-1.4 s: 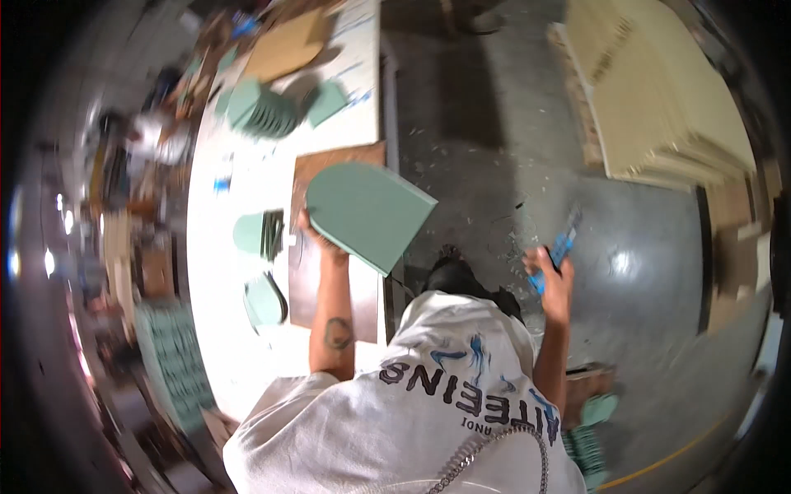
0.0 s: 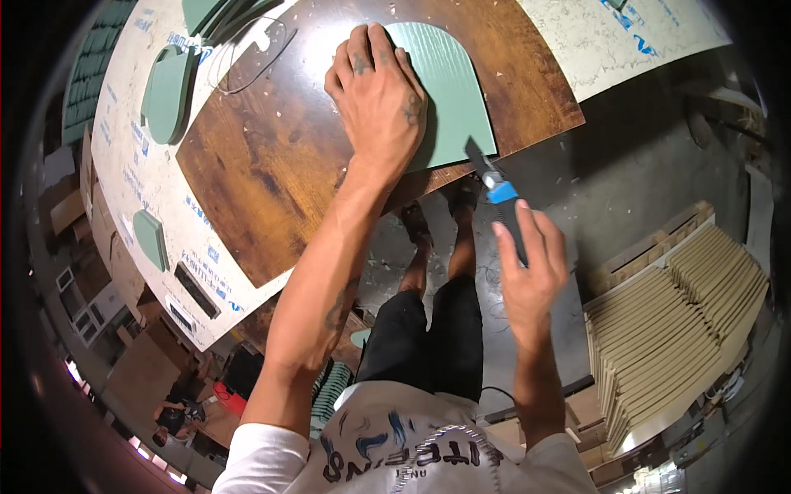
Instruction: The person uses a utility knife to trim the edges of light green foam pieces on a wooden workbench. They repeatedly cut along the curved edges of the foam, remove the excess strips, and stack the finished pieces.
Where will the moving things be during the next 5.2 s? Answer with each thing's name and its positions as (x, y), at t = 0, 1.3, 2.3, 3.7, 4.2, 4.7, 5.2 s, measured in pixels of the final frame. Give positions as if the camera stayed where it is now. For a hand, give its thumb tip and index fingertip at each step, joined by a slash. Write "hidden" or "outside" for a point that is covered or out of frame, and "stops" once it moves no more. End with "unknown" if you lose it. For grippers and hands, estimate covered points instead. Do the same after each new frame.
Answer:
light green arch-shaped piece: (426, 96) (412, 92) (401, 73) (398, 68) (396, 72) (498, 136) (285, 24)
blue and black utility knife: (501, 198) (490, 53) (518, 90) (416, 12) outside outside outside
left hand: (406, 54)/(380, 25) (399, 63)/(368, 27) (381, 50)/(350, 28) (365, 65)/(340, 47) (396, 56)/(367, 23) (471, 121)/(434, 82) (240, 67)/(272, 56)
right hand: (499, 227)/(520, 205) (512, 82)/(511, 51) (536, 120)/(531, 76) (440, 29)/(430, 2) (533, 7)/outside (533, 148)/(542, 146) outside

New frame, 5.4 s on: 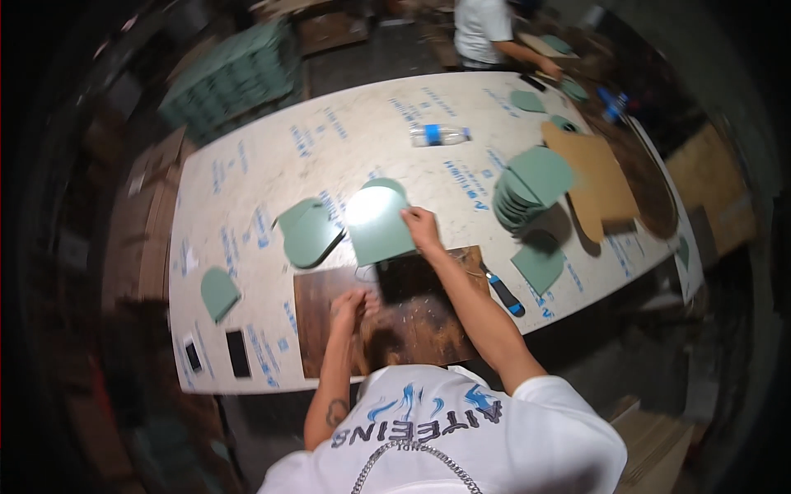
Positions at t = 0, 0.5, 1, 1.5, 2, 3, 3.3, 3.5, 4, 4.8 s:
brown cardboard box with lid: (593, 177) (593, 177) (593, 177) (593, 185) (619, 190) (597, 194) stops
left hand: (361, 290)/(368, 292) (415, 372)/(414, 374) (552, 279)/(547, 284) (579, 206)/(578, 208) (662, 225)/(658, 215) (635, 297)/(629, 301) (639, 297)/(634, 294) (641, 300)/(633, 300) (639, 302)/(628, 301) (606, 359)/(600, 364)
right hand: (402, 213)/(403, 216) (492, 369)/(489, 371) (546, 413)/(544, 409) (624, 350)/(622, 347) (655, 240)/(652, 235) (642, 291)/(637, 289) (638, 290)/(631, 287) (644, 289)/(638, 286) (653, 291)/(641, 284) (665, 280)/(662, 284)

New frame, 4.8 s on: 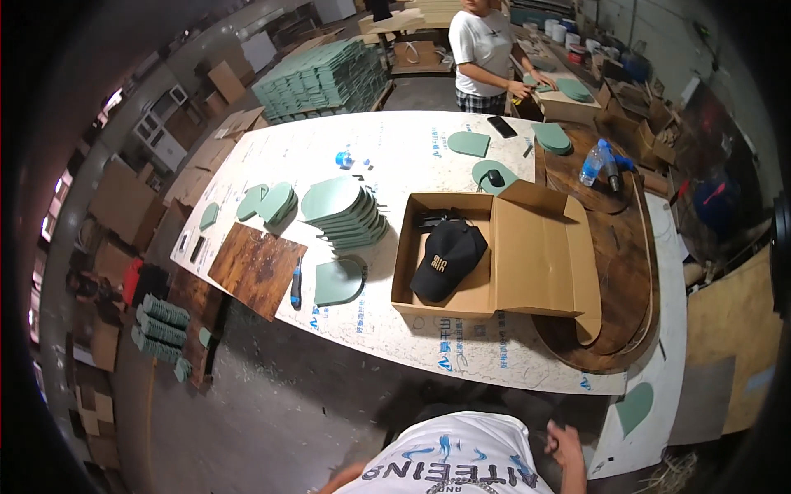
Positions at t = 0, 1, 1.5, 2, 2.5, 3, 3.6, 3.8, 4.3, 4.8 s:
black baseball cap: (447, 258) (447, 258) (447, 258) (447, 258) (447, 258) (447, 258) (452, 255) (453, 256) (460, 242) (505, 256)
black waist pouch with strap: hidden hidden (652, 416) (679, 336) (627, 302) (605, 284) stops
left hand: (388, 439)/(387, 441) (412, 373)/(411, 373) (384, 418)/(383, 416) (443, 370)/(447, 362) (446, 345)/(449, 345) (455, 311)/(453, 305) (432, 294)/(440, 273) (433, 297)/(437, 246) (453, 249)/(449, 237) (455, 276)/(463, 276)
right hand: (549, 426)/(547, 429) (531, 471)/(529, 478) (671, 420)/(671, 428) (753, 302)/(745, 307) (668, 245)/(665, 249) (583, 277)/(590, 277) (585, 399)/(594, 389) (530, 343)/(526, 338) (507, 324)/(500, 324) (491, 311)/(504, 320)

